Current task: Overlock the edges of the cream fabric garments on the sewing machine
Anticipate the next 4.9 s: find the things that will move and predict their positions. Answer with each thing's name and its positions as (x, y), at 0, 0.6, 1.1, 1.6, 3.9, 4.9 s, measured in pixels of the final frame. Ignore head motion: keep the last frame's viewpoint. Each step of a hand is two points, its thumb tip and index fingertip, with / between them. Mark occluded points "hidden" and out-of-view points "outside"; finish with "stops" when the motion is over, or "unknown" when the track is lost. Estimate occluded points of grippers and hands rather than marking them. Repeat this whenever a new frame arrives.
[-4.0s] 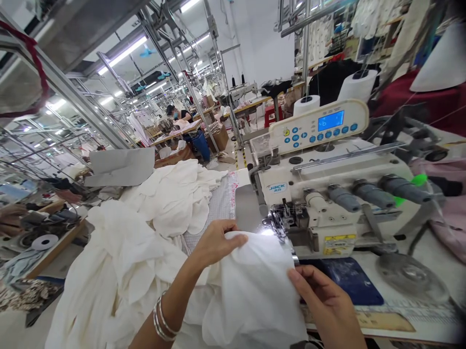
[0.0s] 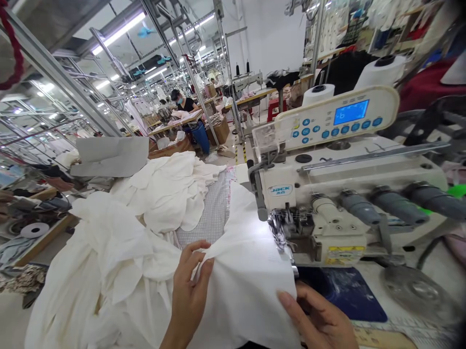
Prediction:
cream fabric garment: (229, 271) (229, 267) (224, 261) (227, 263) (161, 265) (158, 324)
left hand: (210, 258)/(214, 263) (227, 266)/(207, 243) (206, 285)/(215, 278) (212, 277)/(223, 273) (252, 198)/(257, 189) (161, 262)/(163, 271)

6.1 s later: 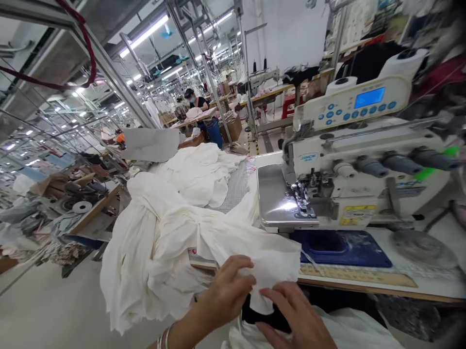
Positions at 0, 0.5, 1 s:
cream fabric garment: (222, 238) (260, 255) (257, 247)
left hand: (248, 280)/(257, 283) (281, 185)/(280, 191) (301, 212)/(296, 216)
right hand: (262, 313)/(258, 291) (340, 318)/(309, 289) (315, 248)/(300, 243)

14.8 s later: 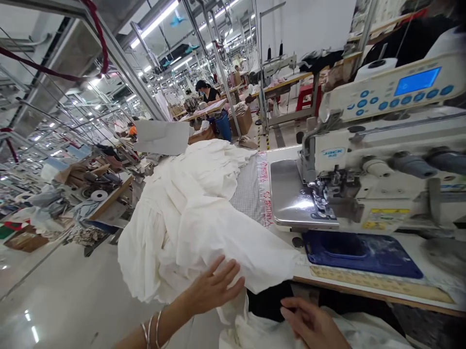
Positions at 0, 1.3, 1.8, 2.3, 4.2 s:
cream fabric garment: (215, 233) (269, 255) (267, 249) (275, 247) (273, 225)
left hand: (236, 289)/(243, 286) (358, 195)/(325, 212) (308, 201)/(300, 207) (314, 205)/(308, 210) (266, 197)/(261, 213)
right hand: (284, 302)/(280, 304) (337, 258)/(319, 232) (318, 260)/(317, 270) (338, 224)/(344, 219) unknown

